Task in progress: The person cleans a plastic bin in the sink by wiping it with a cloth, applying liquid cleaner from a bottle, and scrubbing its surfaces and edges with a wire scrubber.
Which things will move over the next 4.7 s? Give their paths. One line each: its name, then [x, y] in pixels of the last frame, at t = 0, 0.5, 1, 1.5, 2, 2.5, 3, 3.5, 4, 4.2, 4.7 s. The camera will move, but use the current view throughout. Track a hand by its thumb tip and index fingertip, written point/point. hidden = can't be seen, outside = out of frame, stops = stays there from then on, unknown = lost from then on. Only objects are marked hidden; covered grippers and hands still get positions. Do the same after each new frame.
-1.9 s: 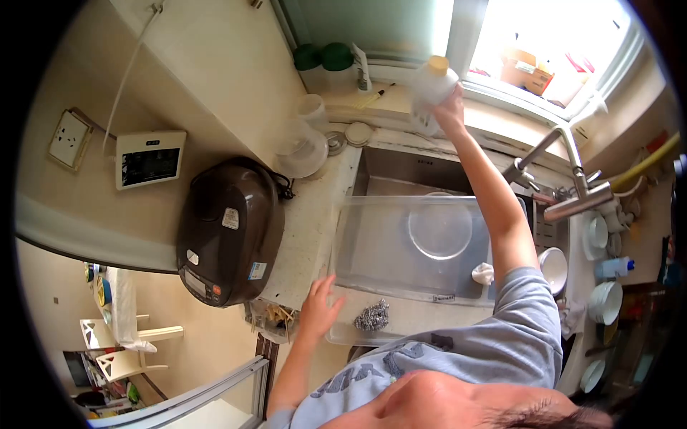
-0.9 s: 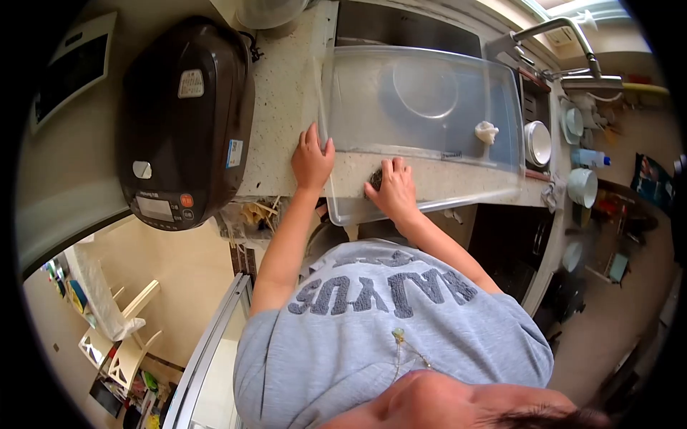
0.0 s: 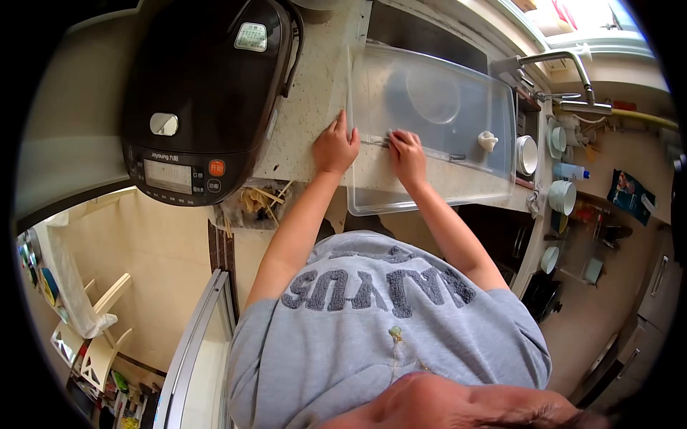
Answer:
steel wire scrubber: [393, 139] [362, 79] [364, 55] [358, 53] [362, 52] [358, 50] [360, 70] [359, 56] [363, 87] [359, 55] [381, 57]
right hand: [389, 140]/[388, 132] [356, 72]/[355, 70] [362, 55]/[371, 49] [358, 53]/[365, 49] [362, 54]/[369, 50] [357, 51]/[360, 48] [356, 63]/[359, 60] [355, 58]/[359, 55] [354, 79]/[361, 77] [356, 57]/[359, 56] [372, 50]/[377, 49]

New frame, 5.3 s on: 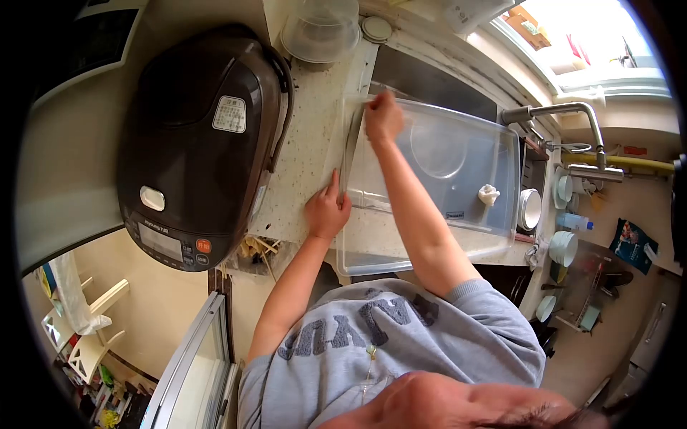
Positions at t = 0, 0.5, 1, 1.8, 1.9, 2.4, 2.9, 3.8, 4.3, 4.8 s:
steel wire scrubber: [372, 106] [370, 103] [404, 110] [429, 114] [457, 125] [437, 121] [401, 109] [394, 109] [376, 108] [374, 105]
right hand: [374, 106]/[381, 106] [370, 105]/[375, 102] [413, 108]/[414, 107] [436, 110]/[439, 109] [455, 114]/[458, 114] [431, 109]/[435, 109] [408, 105]/[412, 103] [398, 104]/[399, 103] [386, 101]/[389, 103] [376, 102]/[382, 102]

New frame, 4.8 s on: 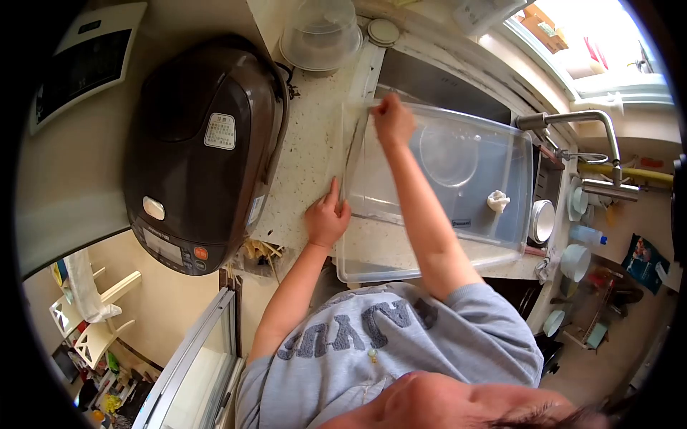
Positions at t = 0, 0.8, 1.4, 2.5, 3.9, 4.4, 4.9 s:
steel wire scrubber: [380, 110] [352, 115] [352, 118] [359, 126] [358, 122] [361, 179] [358, 132]
large shallow clear plastic bin: [435, 193] [430, 193] [428, 192] [424, 191] stops
right hand: [382, 108]/[388, 108] [355, 113]/[354, 113] [353, 117]/[351, 114] [351, 122]/[352, 121] [352, 120]/[358, 117] [352, 164]/[358, 161] [351, 136]/[357, 133]

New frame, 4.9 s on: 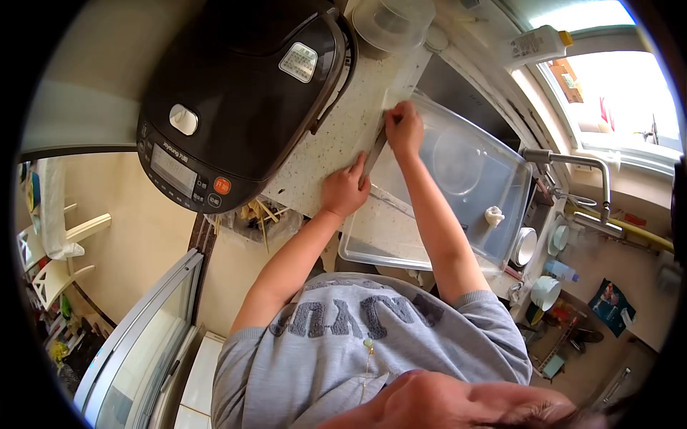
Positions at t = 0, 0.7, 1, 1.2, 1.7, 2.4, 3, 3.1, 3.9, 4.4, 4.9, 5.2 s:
steel wire scrubber: [395, 118] [394, 114] [398, 100] [393, 141] [382, 138] [384, 128] [378, 151] [372, 177] [368, 219] [379, 177] [391, 133] [386, 155]
left hand: [365, 181]/[362, 154] [365, 180]/[361, 154] [365, 179]/[361, 153] [365, 179]/[361, 153] [365, 178]/[361, 153] [366, 178]/[361, 153] [367, 172]/[364, 153] [367, 171]/[363, 153] [363, 165]/[361, 152] [361, 167]/[360, 153] [367, 177]/[361, 154] [367, 174]/[362, 152]
right hand: [387, 119]/[394, 118] [391, 111]/[398, 108] [396, 94]/[398, 91] [389, 111]/[391, 107] [378, 106]/[382, 106] [379, 98]/[384, 99] [380, 144]/[379, 137] [376, 169]/[375, 162] [367, 206]/[369, 206] [378, 171]/[381, 170] [387, 134]/[389, 134] [383, 146]/[385, 145]

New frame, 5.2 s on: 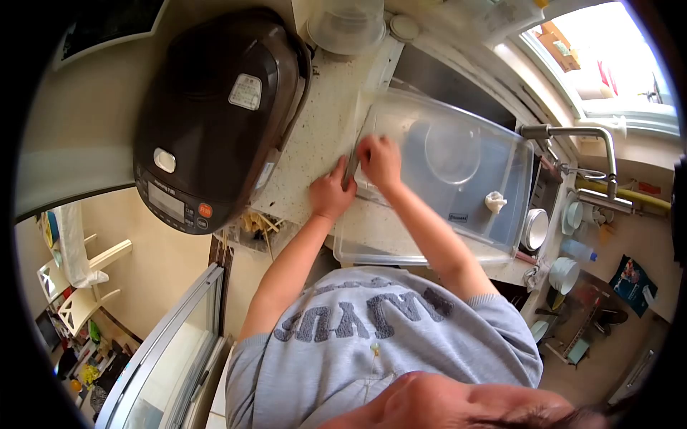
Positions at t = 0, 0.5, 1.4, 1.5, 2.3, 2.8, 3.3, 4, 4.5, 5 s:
steel wire scrubber: [366, 156] [370, 111] [374, 97] [366, 112] [355, 228] [355, 156] [347, 184] [339, 209] [365, 219] [343, 214]
large shallow clear plastic bin: [437, 180] [434, 181] [426, 183] [426, 185] [426, 191] [420, 184] [421, 177] [417, 171] stops
left hand: [351, 177]/[344, 156] [350, 178]/[343, 158] [349, 178]/[342, 159] [349, 178]/[343, 158] [341, 245]/[336, 243] [322, 200]/[315, 203] [331, 171]/[324, 177] stops
right hand: [362, 147]/[364, 146] [366, 112]/[368, 111] [366, 95]/[369, 93] [362, 107]/[364, 108] [351, 218]/[350, 217] [348, 155]/[352, 148] [342, 185]/[344, 182] [339, 212]/[341, 209] [353, 215]/[355, 213] [343, 214]/[343, 212]

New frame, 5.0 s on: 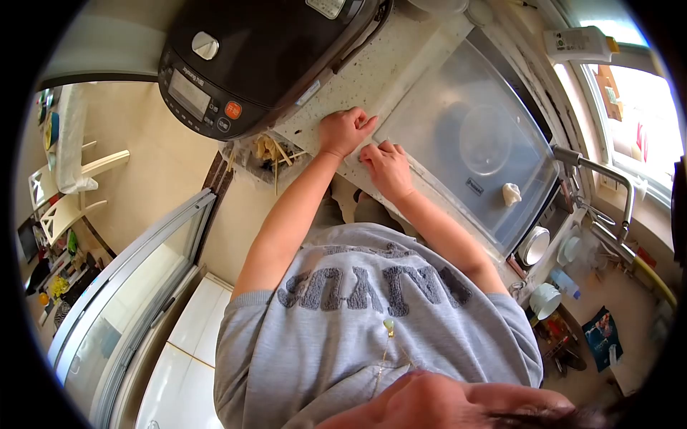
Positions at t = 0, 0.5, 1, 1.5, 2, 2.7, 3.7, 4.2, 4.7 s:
steel wire scrubber: [370, 163] [377, 167] [381, 140] [388, 127] [408, 95] [423, 74] [372, 148] [374, 160] [435, 189]
large shallow clear plastic bin: [458, 143] [460, 143] [462, 142] [468, 138] [466, 139] [459, 136] [465, 140] [473, 149] [477, 160]
right hand: [371, 163]/[372, 161] [366, 161]/[370, 159] [387, 119]/[390, 119] [385, 120]/[388, 120] [402, 93]/[408, 90] [429, 61]/[435, 56] [368, 146]/[369, 145] [373, 161]/[377, 162] [431, 184]/[437, 179]

